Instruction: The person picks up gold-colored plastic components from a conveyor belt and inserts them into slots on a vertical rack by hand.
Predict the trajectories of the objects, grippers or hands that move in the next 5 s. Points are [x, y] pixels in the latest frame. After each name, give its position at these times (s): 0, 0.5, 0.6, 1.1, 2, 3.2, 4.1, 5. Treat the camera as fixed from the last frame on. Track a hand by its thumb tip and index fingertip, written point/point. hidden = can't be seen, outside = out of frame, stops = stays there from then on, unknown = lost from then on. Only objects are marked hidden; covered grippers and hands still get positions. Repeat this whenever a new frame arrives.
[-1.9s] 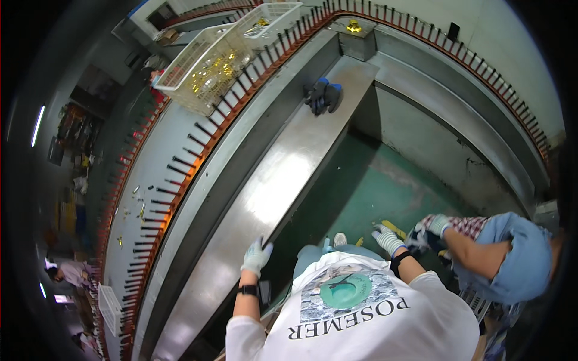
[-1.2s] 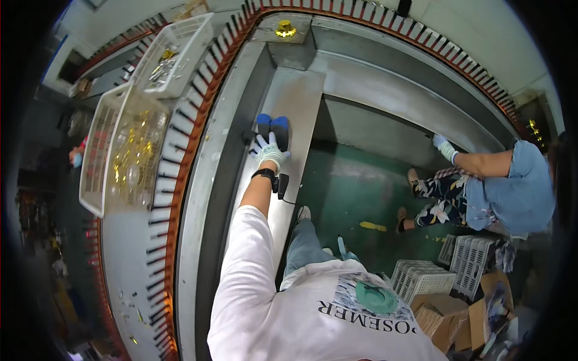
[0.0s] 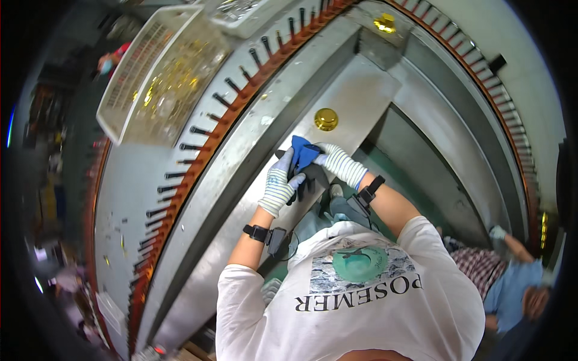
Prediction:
blue and black work glove: [305, 153] [311, 145] [306, 148] [312, 158] [299, 150] [331, 106] [334, 128] hidden
blue and black work glove: [298, 168] [309, 169] [305, 173] [301, 190] [268, 203] [268, 203] [268, 203] [279, 182]
left hand: [300, 174]/[292, 149] [291, 176]/[283, 168] [305, 168]/[295, 161] [304, 193]/[290, 184] [302, 154]/[299, 156] [336, 149]/[332, 147] [352, 176]/[342, 174] [272, 190]/[267, 183]
right hand: [311, 158]/[306, 148] [315, 154]/[309, 145] [315, 159]/[308, 152] [326, 155]/[325, 152] [308, 150]/[297, 148] [311, 103]/[302, 99] [309, 118]/[320, 89] [343, 173]/[346, 164]

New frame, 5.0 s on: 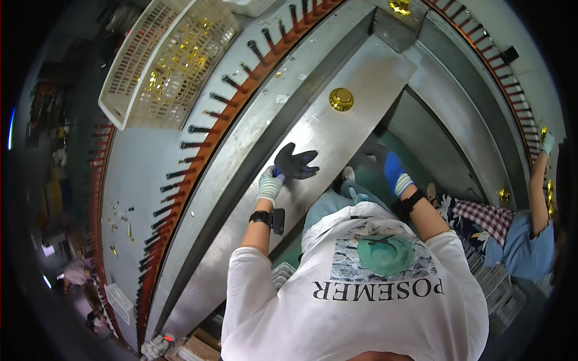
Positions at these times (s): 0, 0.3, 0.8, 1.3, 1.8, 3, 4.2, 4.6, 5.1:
blue and black work glove: [293, 163] [346, 149] [401, 124] [441, 139] [459, 124] [504, 111] hidden hidden hidden
left hand: [285, 171]/[279, 165] [339, 162]/[340, 133] [380, 136]/[372, 126] [410, 130]/[426, 124] [418, 127]/[413, 126] [477, 121]/[483, 131] [498, 129]/[498, 130] [468, 127]/[471, 126] [443, 129]/[453, 134]
right hand: [360, 155]/[362, 146] [338, 156]/[337, 150] [397, 128]/[388, 126] [415, 141]/[415, 142] [436, 125]/[438, 130] [458, 112]/[454, 121] [477, 124]/[473, 134] [476, 119]/[466, 123] [459, 113]/[457, 118]

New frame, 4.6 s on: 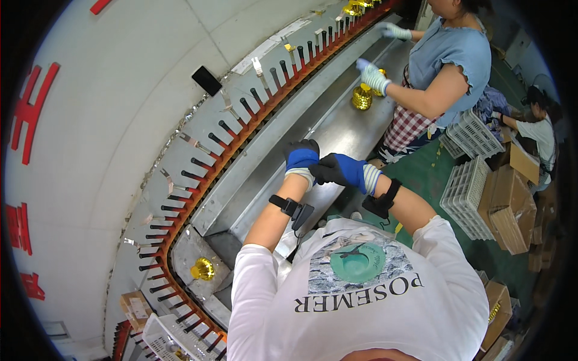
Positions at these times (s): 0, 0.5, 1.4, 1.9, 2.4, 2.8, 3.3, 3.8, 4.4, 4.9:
left hand: [311, 151]/[308, 145] [318, 183]/[320, 167] [332, 182]/[332, 155] [351, 169]/[354, 143] [333, 190]/[331, 187] [326, 204]/[322, 203] [309, 207]/[309, 203] [315, 192]/[316, 172] [282, 223]/[271, 218] [282, 237]/[269, 233]
right hand: [309, 170]/[314, 175] [305, 190]/[310, 185] [323, 185]/[326, 180] [322, 193]/[332, 190] [308, 206]/[325, 192] [321, 209]/[326, 196] [305, 206]/[311, 201] [292, 205]/[295, 199] [364, 214]/[379, 197] [376, 229]/[382, 227]

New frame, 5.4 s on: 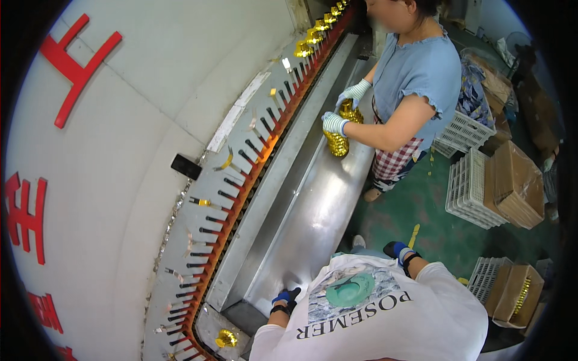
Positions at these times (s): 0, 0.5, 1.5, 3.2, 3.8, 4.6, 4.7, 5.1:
gold plastic cup: [303, 50] [303, 50] [303, 50] [303, 50] [210, 222] [310, 224] stops
gold plastic cup: [313, 37] [313, 37] [313, 37] [313, 37] [230, 195] [332, 193] stops
gold plastic cup: hidden [309, 40] [309, 40] [309, 40] [309, 40] [309, 40] [309, 40] [241, 203]
gold plastic cup: hidden [319, 30] [319, 30] [319, 30] [319, 30] [319, 30] [319, 30] [257, 167]
left hand: [299, 285]/[289, 289] [292, 282]/[289, 289] [296, 284]/[292, 291] [256, 195]/[227, 182] [221, 228]/[205, 228] [312, 219]/[292, 207] [277, 186]/[250, 173] [252, 203]/[237, 196]
right hand: [383, 247]/[385, 247] [382, 254]/[383, 253] [379, 245]/[380, 245] [276, 153]/[268, 128] [237, 198]/[228, 189] [324, 193]/[312, 176] [281, 157]/[266, 135] [268, 169]/[255, 163]

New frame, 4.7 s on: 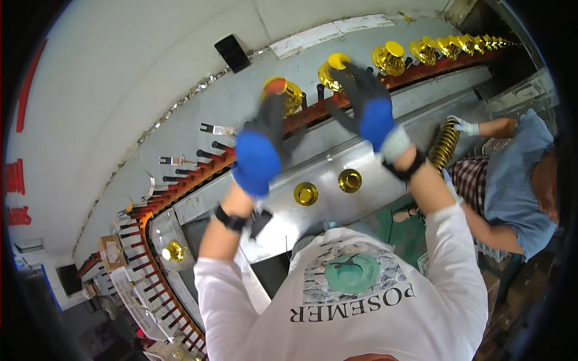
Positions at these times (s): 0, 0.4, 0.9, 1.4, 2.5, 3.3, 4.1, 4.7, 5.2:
gold plastic cup: [282, 95] [259, 118] [312, 193] [303, 195] hidden hidden hidden hidden hidden
gold plastic cup: [336, 72] [302, 89] [345, 184] [345, 184] hidden hidden hidden hidden hidden
gold plastic cup: [388, 59] [388, 59] [388, 59] [278, 101] [300, 196] hidden hidden hidden hidden
gold plastic cup: [424, 51] [424, 51] [424, 51] [320, 75] [346, 185] hidden hidden hidden hidden
gold plastic cup: [449, 47] [449, 47] [449, 47] [449, 47] [309, 85] [286, 198] [274, 206] hidden hidden
gold plastic cup: [466, 44] [466, 44] [466, 44] [466, 44] [349, 58] [322, 191] [319, 197] hidden hidden
gold plastic cup: hidden hidden hidden [442, 44] [442, 44] [442, 44] [277, 99] [286, 202] [273, 214]
gold plastic cup: hidden hidden hidden [458, 41] [458, 41] [458, 41] [321, 70] [322, 192] [318, 203]
gold plastic cup: hidden hidden hidden hidden [452, 36] [452, 36] [452, 36] [452, 36] [315, 89]
gold plastic cup: hidden hidden hidden hidden [470, 34] [470, 34] [470, 34] [470, 34] [349, 63]
left hand: [305, 129]/[288, 98] [268, 130]/[258, 113] [316, 199]/[305, 177] [287, 87]/[269, 67] [317, 74]/[300, 55] [294, 200]/[286, 182] [287, 108]/[273, 92] [294, 201]/[286, 180] [322, 80]/[311, 60]
right hand: [332, 104]/[333, 72] [309, 107]/[301, 91] [347, 188]/[344, 172] [317, 72]/[316, 49] [343, 53]/[348, 25] [328, 192]/[330, 172] [325, 76]/[326, 55] [331, 190]/[330, 164] [348, 54]/[357, 33]

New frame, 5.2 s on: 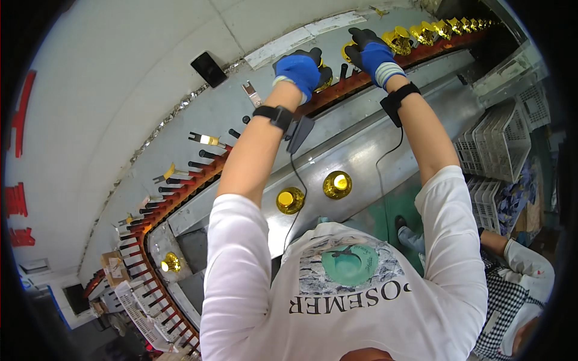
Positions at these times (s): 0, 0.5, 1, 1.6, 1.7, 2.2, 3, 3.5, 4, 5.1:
gold plastic cup: [322, 76] [294, 177] [294, 186] [294, 186] [294, 186] hidden hidden hidden hidden hidden
gold plastic cup: [350, 51] [337, 155] [341, 172] [341, 172] [341, 172] hidden hidden hidden hidden hidden
gold plastic cup: [397, 40] [397, 40] [397, 40] [319, 73] [314, 73] [301, 184] [317, 173] hidden hidden hidden
gold plastic cup: [423, 33] [423, 33] [423, 33] [350, 56] [351, 57] [336, 170] [366, 159] hidden hidden hidden
gold plastic cup: [442, 30] [442, 30] [442, 30] [442, 30] [442, 30] [442, 30] [374, 48] [325, 152] [334, 169] [377, 138]
gold plastic cup: [455, 27] [455, 27] [455, 27] [455, 27] [455, 27] [455, 27] [403, 33] [380, 144] [372, 155] [405, 123]
left hand: [328, 68]/[316, 50] [295, 181]/[292, 163] [315, 157]/[307, 131] [325, 70]/[319, 55] [318, 79]/[312, 62] [300, 186]/[294, 166] [362, 52]/[349, 39] [306, 163]/[298, 146] [317, 179]/[298, 154] [367, 170]/[354, 146]
right hand: [349, 43]/[355, 24] [343, 159]/[336, 137] [357, 119]/[362, 91] [352, 46]/[352, 30] [354, 54]/[356, 39] [343, 173]/[338, 152] [376, 32]/[380, 19] [368, 155]/[364, 131] [352, 163]/[352, 136] [386, 143]/[395, 114]

